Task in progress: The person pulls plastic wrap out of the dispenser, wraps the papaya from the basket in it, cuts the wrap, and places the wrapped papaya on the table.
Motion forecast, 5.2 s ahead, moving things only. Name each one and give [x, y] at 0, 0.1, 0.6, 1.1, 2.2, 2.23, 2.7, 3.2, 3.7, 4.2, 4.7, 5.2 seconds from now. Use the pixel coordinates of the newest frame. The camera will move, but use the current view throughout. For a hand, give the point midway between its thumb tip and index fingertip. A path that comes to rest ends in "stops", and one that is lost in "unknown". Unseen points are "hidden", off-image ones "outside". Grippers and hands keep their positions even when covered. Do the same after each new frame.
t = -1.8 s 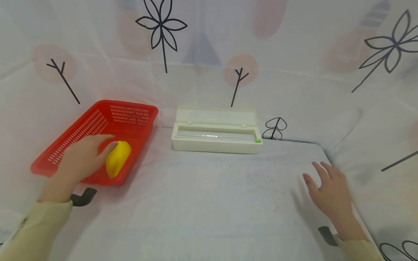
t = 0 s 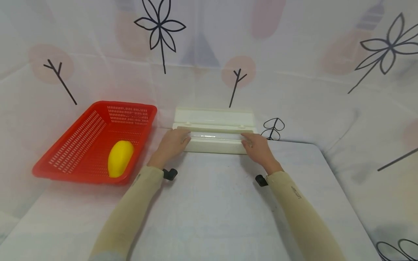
clear plastic wrap: [216, 136] [215, 136] [215, 134] [215, 134] [217, 131] [217, 131] [217, 130] [218, 128] [219, 127] [222, 125] [225, 125] [227, 139]
left hand: [195, 135] [195, 134] [195, 131] [194, 129] [191, 124] [191, 123] [189, 118] [187, 115] [183, 110] [179, 105] [176, 105] [170, 127]
right hand: [248, 137] [248, 137] [248, 134] [248, 135] [255, 128] [256, 127] [259, 123] [264, 120] [272, 116] [281, 115] [292, 116] [298, 137]

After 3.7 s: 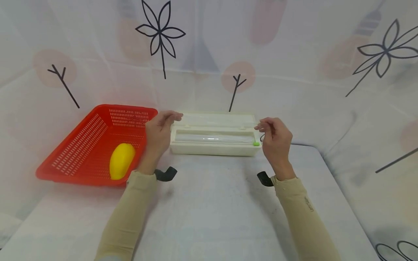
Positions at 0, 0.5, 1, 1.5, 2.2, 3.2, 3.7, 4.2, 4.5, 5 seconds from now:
clear plastic wrap: [217, 131] [218, 130] [220, 131] [220, 144] [217, 164] [209, 191] stops
left hand: [183, 114] [178, 109] [175, 110] [169, 131] [165, 177] [171, 234] [175, 231] [173, 233] stops
right hand: [269, 120] [277, 119] [287, 120] [292, 141] [286, 183] [250, 244] [246, 243] [248, 239] [248, 239] [247, 232]

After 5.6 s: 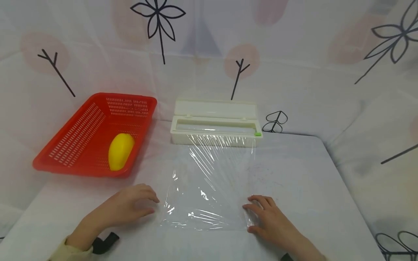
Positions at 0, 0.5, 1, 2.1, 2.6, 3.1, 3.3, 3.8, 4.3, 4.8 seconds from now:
yellow papaya: [120, 151] [120, 151] [120, 151] [120, 153] [118, 142] [122, 127] [123, 118] [160, 134] [206, 157] [213, 169]
left hand: [161, 210] [122, 151] [120, 128] [132, 141] [125, 128] [125, 113] [124, 106] [161, 125] [201, 153] [208, 166]

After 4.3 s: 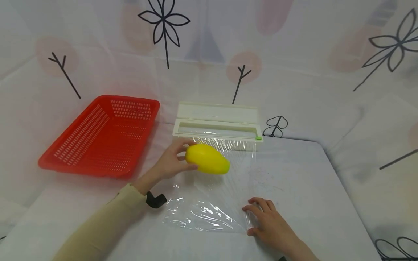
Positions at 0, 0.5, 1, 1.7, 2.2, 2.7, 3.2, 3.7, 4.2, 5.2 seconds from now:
yellow papaya: [208, 159] [214, 171] stops
clear plastic wrap: [211, 186] [213, 188] [212, 188] [212, 188] [213, 188] [213, 188] [212, 188] [213, 182] [214, 170] [215, 164]
left hand: [203, 155] [209, 168] [207, 170] [187, 190] [174, 226] [172, 225] [172, 221] [172, 202] [175, 179] [182, 156]
right hand: [252, 224] [251, 222] [252, 221] [258, 225] [261, 231] [262, 228] [260, 223] [266, 211] [267, 193] [259, 169]

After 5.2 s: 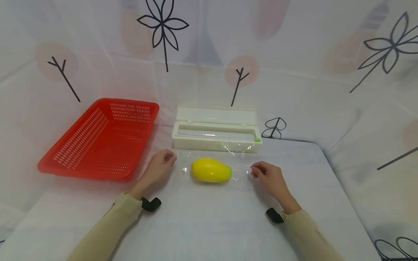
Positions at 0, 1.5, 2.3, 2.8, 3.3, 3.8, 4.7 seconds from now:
yellow papaya: [211, 170] [211, 173] [211, 174] [212, 173] [212, 170] [212, 166] [212, 158]
clear plastic wrap: [214, 165] [219, 168] [217, 167] [216, 167] [215, 165] [215, 162] [216, 155]
left hand: [181, 158] [206, 174] [207, 176] [208, 175] [208, 173] [204, 165] [205, 155]
right hand: [258, 170] [257, 173] [251, 173] [232, 177] [231, 174] [230, 169] [230, 158]

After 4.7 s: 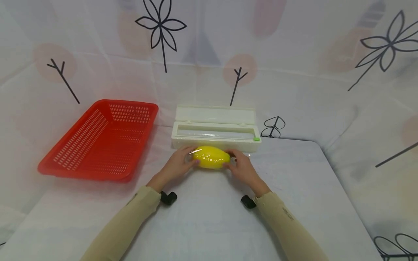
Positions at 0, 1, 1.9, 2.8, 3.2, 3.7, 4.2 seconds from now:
clear plastic wrap: [215, 155] [216, 155] [201, 154] stops
left hand: [204, 155] [217, 153] [243, 139] [247, 139] [258, 138] [264, 140] [263, 139]
right hand: [229, 158] [229, 158] [234, 157] [263, 139] stops

